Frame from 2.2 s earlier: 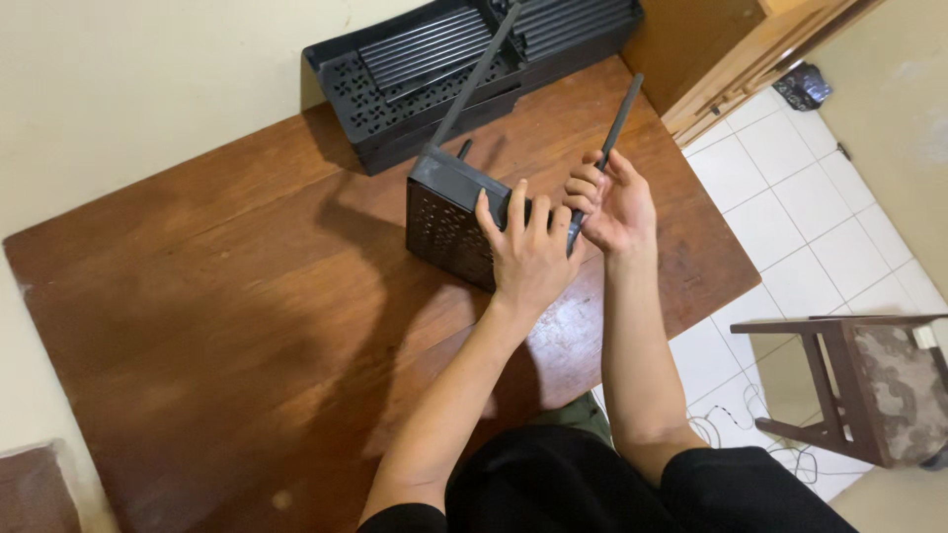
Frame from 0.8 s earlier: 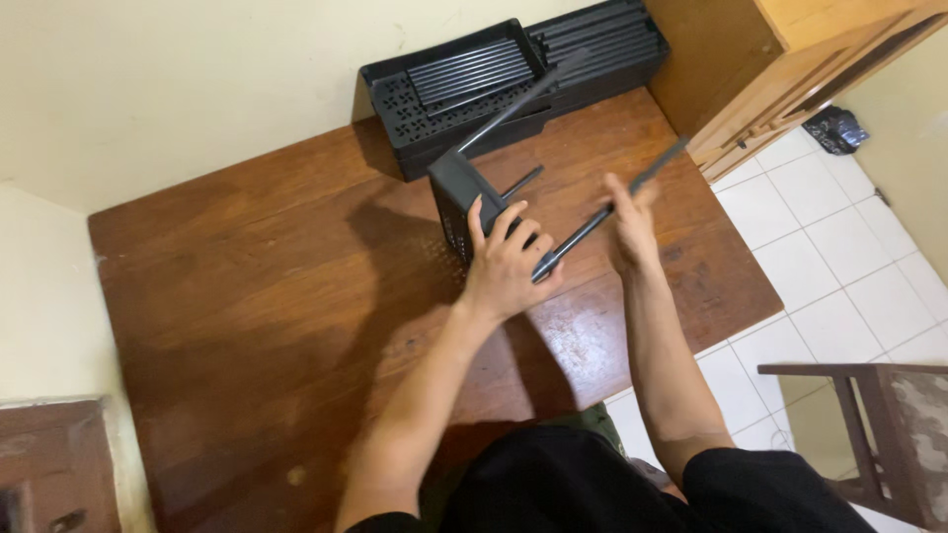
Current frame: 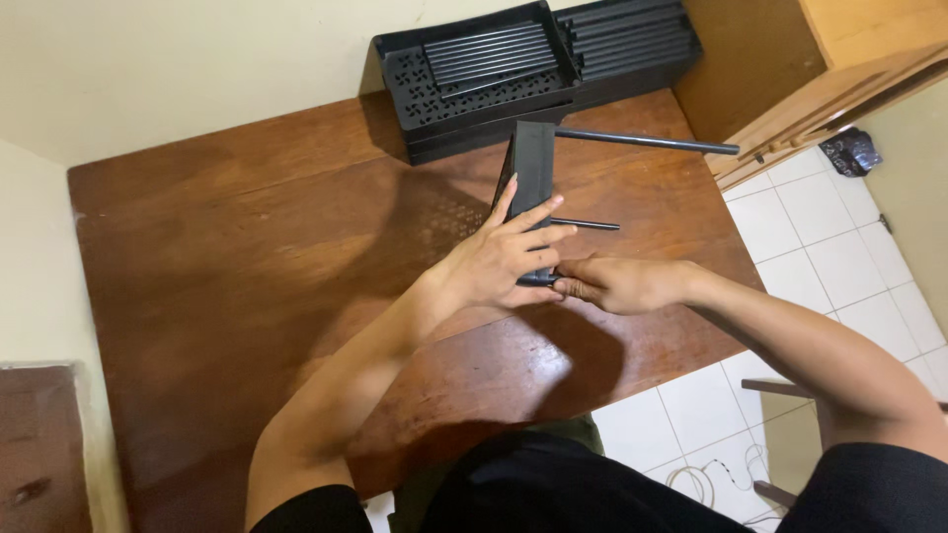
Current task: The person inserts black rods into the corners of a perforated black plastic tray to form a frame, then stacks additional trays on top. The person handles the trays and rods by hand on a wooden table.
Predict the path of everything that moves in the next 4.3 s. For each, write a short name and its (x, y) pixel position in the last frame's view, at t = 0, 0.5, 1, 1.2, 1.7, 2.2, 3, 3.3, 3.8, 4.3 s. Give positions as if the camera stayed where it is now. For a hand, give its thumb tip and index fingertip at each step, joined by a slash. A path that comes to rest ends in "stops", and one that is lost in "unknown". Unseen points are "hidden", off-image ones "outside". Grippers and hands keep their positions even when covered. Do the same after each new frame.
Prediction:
perforated black plastic tray: (526, 200) (513, 196) (457, 220) (420, 252) (399, 275) (405, 274) (403, 284) (401, 272) (403, 269) (408, 268)
black rod: (637, 289) (644, 284) (673, 213) (655, 159) (551, 71) (485, 88) hidden hidden hidden hidden
black rod: (646, 141) (633, 129) (460, 131) (403, 132) (285, 195) (285, 214) (303, 192) (339, 149) (384, 173) (393, 176)
black rod: (578, 224) (575, 206) (564, 193) (542, 191) (505, 199) (513, 203) (527, 218) (543, 241) (544, 263) (545, 272)
left hand: (551, 297)/(551, 264) (537, 285)/(529, 268) (451, 276)/(454, 237) (361, 298)/(358, 252) (310, 316)/(305, 270) (315, 303)/(297, 274) (461, 288)/(439, 257) (507, 302)/(490, 250) (499, 319)/(504, 279) (495, 323)/(502, 284)
right hand: (554, 292)/(556, 290) (574, 281)/(583, 302) (629, 204)/(637, 198) (604, 175)/(594, 159) (518, 92)/(505, 85) (456, 101)/(446, 93) (507, 234)/(502, 237) (510, 251)/(512, 263) (509, 276)/(521, 292) (510, 284)/(523, 298)

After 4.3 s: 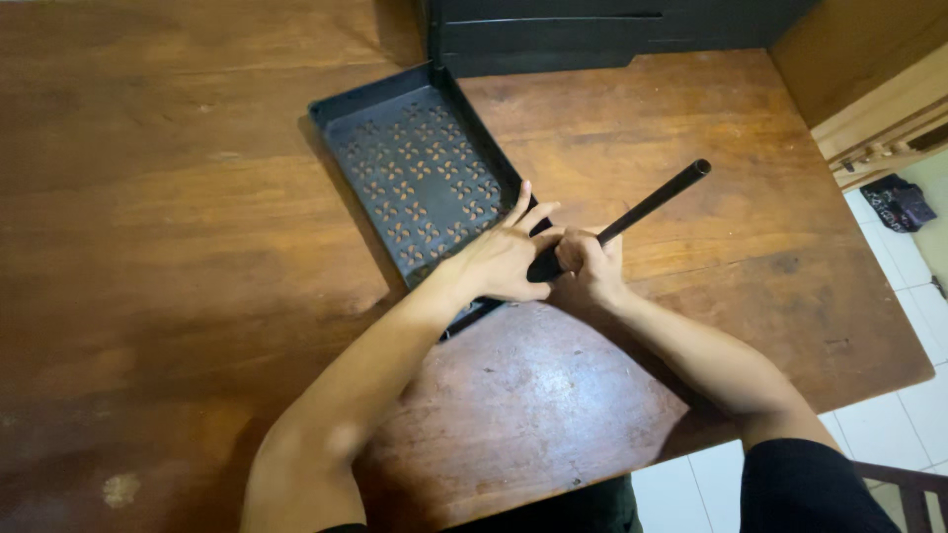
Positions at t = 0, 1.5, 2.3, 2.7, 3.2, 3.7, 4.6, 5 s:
perforated black plastic tray: (427, 190) (595, 222) (501, 234) (507, 230) (467, 170) (434, 201) (451, 209) (438, 206)
black rod: (432, 27) (897, 268) (735, 181) (731, 188) (714, 161) (691, 171) (693, 191) (714, 210)
black rod: (630, 218) (621, 151) (343, 88) (421, 42) outside outside (455, 5) outside
left hand: (545, 291)/(561, 235) (549, 263)/(532, 225) (350, 146)/(329, 110) (450, 131)/(445, 115) (666, 287)/(652, 231) (639, 285)/(618, 265) (646, 292)/(629, 273) (634, 300)/(620, 278)
right hand: (574, 234)/(588, 260) (781, 231)/(765, 219) (712, 223)/(690, 224) (700, 225)/(666, 220) (686, 203)/(666, 203) (677, 193)/(668, 208) (676, 177)/(673, 223) (750, 221)/(791, 186)

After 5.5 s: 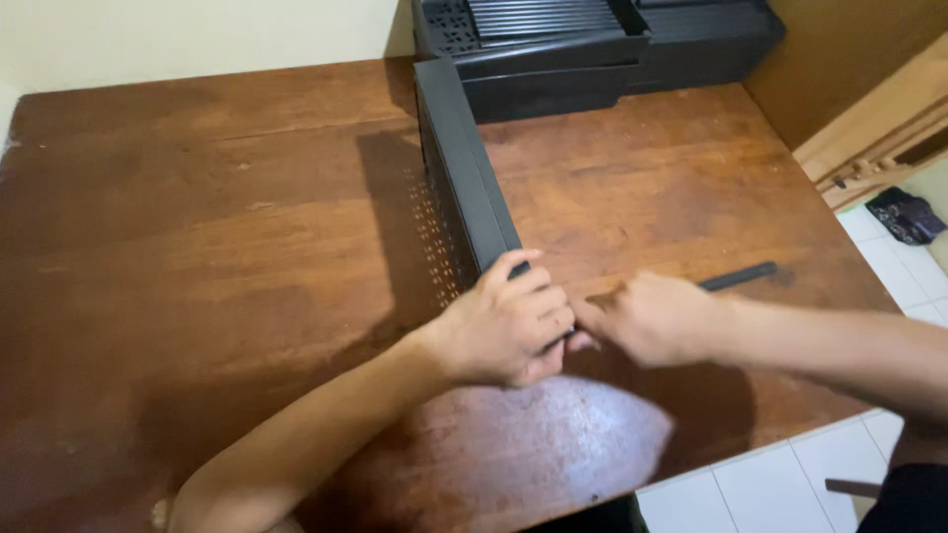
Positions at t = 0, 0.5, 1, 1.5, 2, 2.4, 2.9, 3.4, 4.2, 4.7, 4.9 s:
perforated black plastic tray: (467, 192) (468, 178) (468, 182) (456, 180) (461, 198) (462, 209) (475, 202) (520, 193) (609, 201) stops
black rod: (681, 293) (673, 288) (671, 302) (668, 265) (671, 211) (674, 203) (692, 203) (721, 284) (551, 295) (577, 276) (590, 298)
black rod: (541, 49) (532, 23) (540, 44) (502, 29) (448, 56) (439, 73) (451, 66) (606, 123) (860, 216) (883, 211) (883, 215)
left hand: (570, 342)/(557, 328) (554, 337)/(542, 328) (554, 341)/(541, 330) (573, 324)/(569, 297) (625, 283)/(614, 259) (629, 279)/(616, 260) (643, 279)/(624, 260) (618, 326)/(619, 305) (555, 216)/(528, 194) (568, 200)/(521, 189) (569, 200)/(519, 189)
right hand: (578, 347)/(596, 324) (578, 350)/(599, 325) (584, 348)/(591, 328) (590, 313)/(603, 279) (687, 202)/(668, 215) (672, 179)/(669, 219) (700, 190)/(687, 226) (641, 293)/(649, 271) (516, 261)/(525, 240) (533, 242)/(552, 224) (536, 243)/(533, 246)

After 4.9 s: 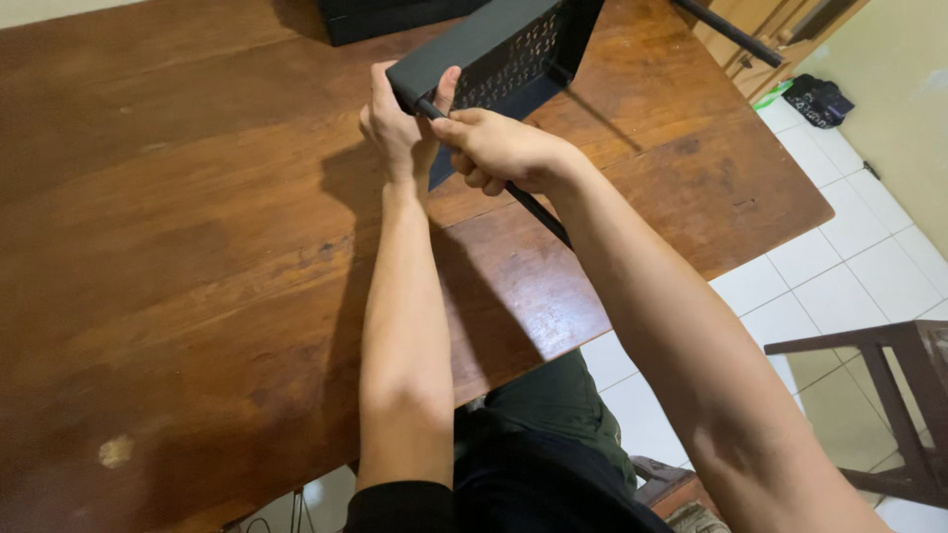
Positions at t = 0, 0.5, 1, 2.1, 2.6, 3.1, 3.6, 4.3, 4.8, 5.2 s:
perforated black plastic tray: (496, 67) (498, 64) (515, 62) (513, 67) (521, 65) (532, 65) (505, 70) (462, 90) (429, 113) (427, 120)
black rod: (504, 181) (510, 194) (509, 199) (500, 193) (501, 194) (509, 204) (570, 181) (664, 69) (664, 101) (652, 95)
black rod: (732, 33) (712, 41) (730, 55) (718, 76) (715, 83) (707, 82) (669, 27) outside outside outside
left hand: (458, 74)/(410, 71) (469, 76)/(416, 70) (481, 78)/(427, 69) (486, 84)/(434, 68) (489, 83)/(439, 67) (493, 84)/(444, 72) (515, 106)/(472, 68) (598, 176)/(591, 155) (609, 202)/(582, 200) (612, 191)/(583, 188)
right hand: (440, 130)/(442, 139) (453, 136)/(470, 142) (466, 156)/(474, 163) (479, 194)/(492, 203) (487, 197)/(499, 204) (497, 201)/(510, 205) (563, 187)/(567, 182) (660, 83)/(653, 71) (665, 93)/(656, 137) (648, 87)/(650, 125)

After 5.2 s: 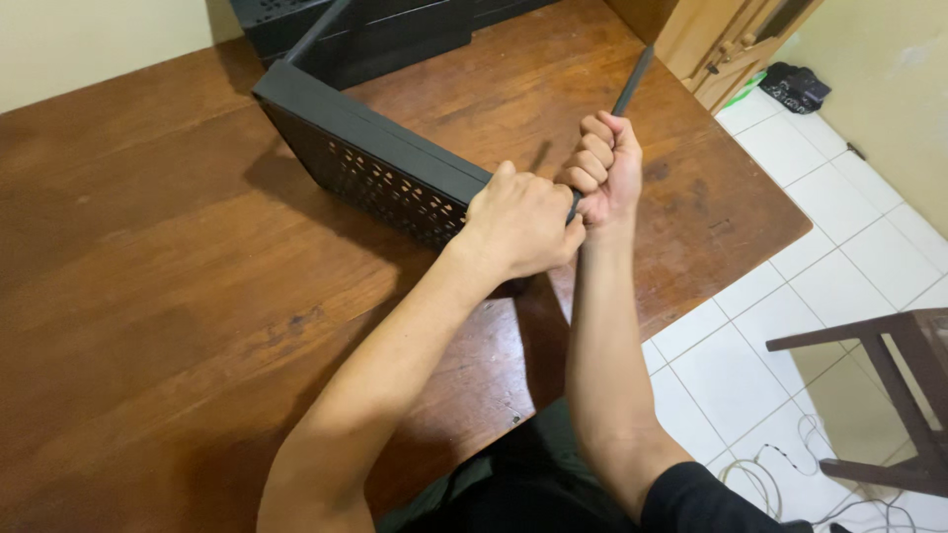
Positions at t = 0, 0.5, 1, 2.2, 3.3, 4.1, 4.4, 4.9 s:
perforated black plastic tray: (388, 175) (390, 171) (406, 148) (382, 120) (380, 104) (324, 168) (288, 211) (293, 215)
black rod: (613, 121) (613, 121) (625, 165) (603, 170) (706, 99) (599, 74) outside outside
black rod: (317, 30) (325, 28) outside outside outside (234, 0) (144, 57) (110, 33)
left hand: (581, 225)/(552, 224) (583, 223)/(551, 223) (551, 246)/(530, 237) (522, 232)/(509, 206) (503, 237)/(494, 216) (364, 280)/(357, 272) (260, 331)/(252, 325) (273, 354)/(262, 342)
right hand: (609, 114)/(616, 151) (620, 110)/(620, 147) (605, 221)/(590, 177) (565, 228)/(564, 216) (646, 111)/(655, 124) (570, 83)/(563, 69) outside outside

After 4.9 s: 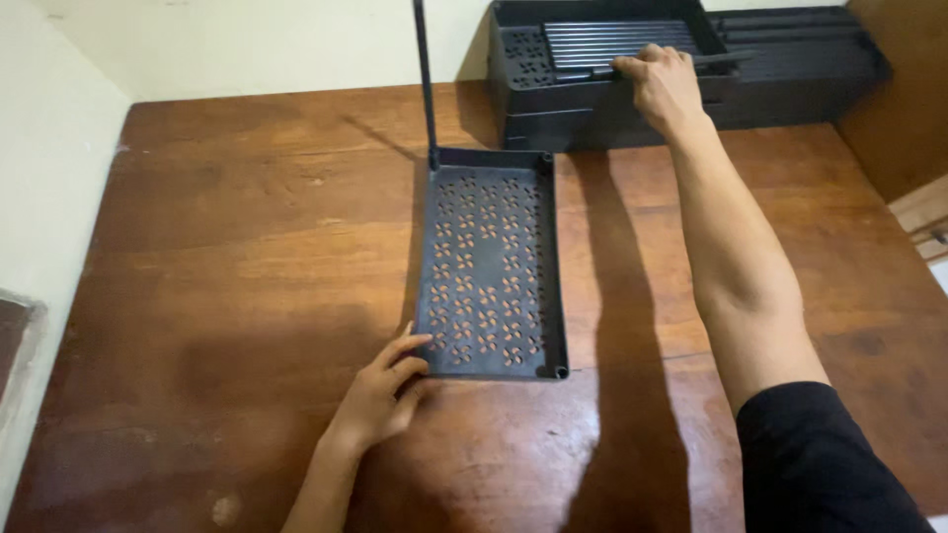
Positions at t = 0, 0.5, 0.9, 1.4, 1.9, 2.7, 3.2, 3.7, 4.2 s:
perforated black plastic tray: (492, 266) (483, 267) (476, 274) (494, 302) (465, 266) (477, 253) (441, 252) (426, 239) (434, 213)
black rod: (425, 77) (418, 93) (422, 112) (565, 136) (714, 208) (673, 305) (656, 292) (631, 299) (609, 299)
left hand: (427, 387)/(423, 372) (432, 395)/(420, 374) (429, 389)/(410, 381) (368, 332)/(357, 318) (320, 271)/(304, 240) (441, 197)/(453, 205) (631, 216)/(581, 163) (616, 203)/(569, 154) (612, 202)/(567, 157)
right hand: (640, 68)/(616, 60) (622, 68)/(618, 61) (596, 119)/(590, 110) (589, 222)/(588, 211) (608, 234)/(616, 216) (604, 256)/(613, 256) (676, 237)/(649, 257) (618, 266)/(607, 287) (605, 268)/(596, 292)

